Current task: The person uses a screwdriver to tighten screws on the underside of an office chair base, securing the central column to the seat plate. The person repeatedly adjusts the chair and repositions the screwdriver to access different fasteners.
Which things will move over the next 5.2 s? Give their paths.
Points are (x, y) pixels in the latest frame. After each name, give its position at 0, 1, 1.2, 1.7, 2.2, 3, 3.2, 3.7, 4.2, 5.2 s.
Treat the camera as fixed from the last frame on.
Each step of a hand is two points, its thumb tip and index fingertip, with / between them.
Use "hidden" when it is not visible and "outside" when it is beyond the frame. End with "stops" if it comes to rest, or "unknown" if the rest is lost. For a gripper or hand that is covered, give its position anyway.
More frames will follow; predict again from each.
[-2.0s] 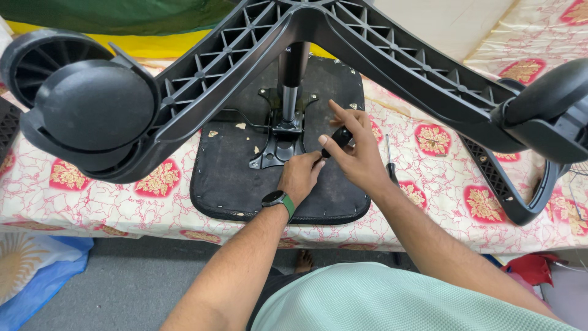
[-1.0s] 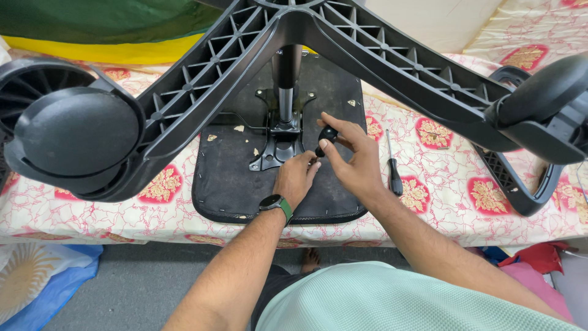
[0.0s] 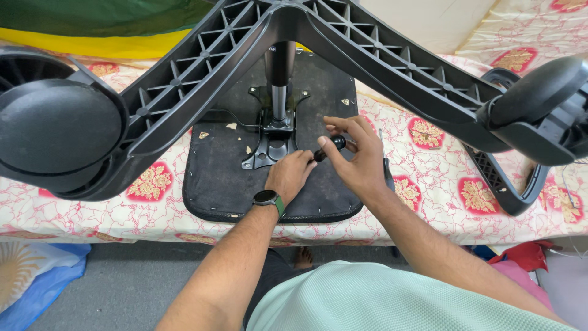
large black-handled screwdriver: (329, 149) (328, 145) (331, 146) (322, 146) (307, 149) (311, 148) (311, 148) (310, 151) (330, 146) (332, 144)
black wheeled chair base with column and plate: (282, 44) (282, 44) (282, 44) (282, 44) (282, 44) (282, 44) (282, 44) (282, 44) (282, 44) (271, 71)
left hand: (315, 163)/(310, 160) (311, 169)/(310, 164) (308, 170)/(310, 165) (305, 171)/(309, 164) (303, 175)/(307, 163) (305, 167)/(309, 162) (303, 166)/(307, 161) (308, 163)/(308, 159) stops
right hand: (324, 142)/(327, 124) (338, 138)/(333, 113) (333, 140)/(337, 120) (331, 143)/(326, 115) (305, 144)/(304, 120) (307, 145)/(309, 119) (312, 146)/(311, 117) (310, 151)/(309, 128) (339, 114)/(354, 85) (372, 97)/(389, 76)

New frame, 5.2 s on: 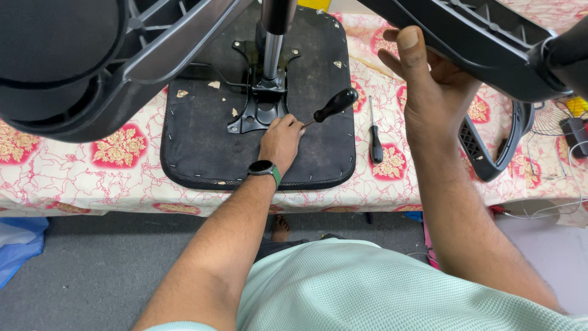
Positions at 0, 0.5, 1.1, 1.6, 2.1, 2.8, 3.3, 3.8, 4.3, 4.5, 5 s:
large black-handled screwdriver: (329, 109) (330, 108) (328, 107) (319, 107) (313, 105) (317, 103) (353, 96) (336, 115) (325, 118) stops
left hand: (303, 130)/(302, 128) (304, 129)/(302, 127) (303, 129)/(302, 127) (302, 129)/(301, 126) (297, 132)/(299, 124) (301, 135)/(295, 125) (305, 129)/(295, 119) (306, 132)/(290, 123) (305, 123)/(292, 130) (309, 126)/(292, 124) (304, 123)/(291, 131)
right hand: (407, 38)/(424, 16) (401, 46)/(409, 25) (400, 42)/(411, 21) (318, 96)/(327, 77) (317, 105)/(315, 73) (326, 100)/(320, 69) (390, 83)/(393, 80) (353, 128)/(354, 128) (334, 135)/(333, 136) (330, 138)/(330, 138) (327, 138)/(328, 138)

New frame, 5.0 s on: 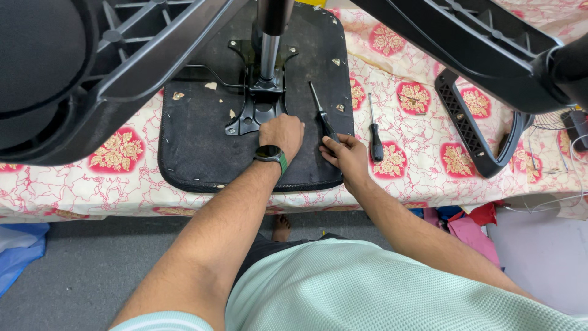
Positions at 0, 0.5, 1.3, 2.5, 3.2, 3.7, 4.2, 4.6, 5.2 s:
left hand: (303, 123)/(291, 131) (302, 133)/(295, 124) (294, 134)/(293, 123) (305, 128)/(291, 123) (303, 130)/(292, 121) (297, 137)/(296, 128) (298, 136)/(299, 126) stops

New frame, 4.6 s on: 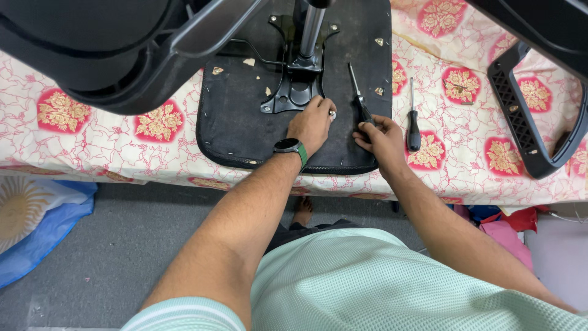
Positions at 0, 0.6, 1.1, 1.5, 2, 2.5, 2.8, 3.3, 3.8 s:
large black-handled screwdriver: (361, 103) (358, 104) (356, 105) (355, 104) (353, 104) (352, 103) (361, 101) (380, 83) (361, 81)
left hand: (332, 116)/(332, 111) (335, 115)/(330, 111) (331, 114)/(327, 104) (339, 100)/(326, 110) (334, 115)/(326, 106) (332, 117)/(331, 106) (333, 124)/(329, 107) (332, 126)/(335, 108) (334, 120)/(333, 111)
right hand: (364, 125)/(367, 119) (364, 125)/(364, 124) (363, 126)/(365, 124) (364, 126)/(365, 124) (362, 127)/(363, 123) (361, 127)/(362, 124) (369, 122)/(378, 112) (375, 81)/(389, 54) (364, 72)/(377, 46)

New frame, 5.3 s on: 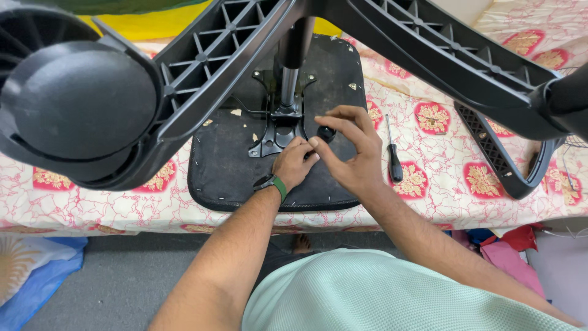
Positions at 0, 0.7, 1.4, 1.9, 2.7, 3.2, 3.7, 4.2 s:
large black-handled screwdriver: (323, 136) (327, 125) (326, 122) (316, 124) (319, 125) (328, 127) stops
left hand: (319, 156)/(317, 149) (319, 157)/(318, 152) (320, 160)/(321, 156) (322, 168)/(322, 158) (320, 166)/(320, 157) stops
right hand: (315, 140)/(320, 119) (314, 134)/(317, 110) (317, 124)/(319, 102) (312, 118)/(314, 89) (310, 121)/(311, 102) (334, 117)/(331, 92) (321, 122)/(320, 93) (319, 119)/(326, 100)

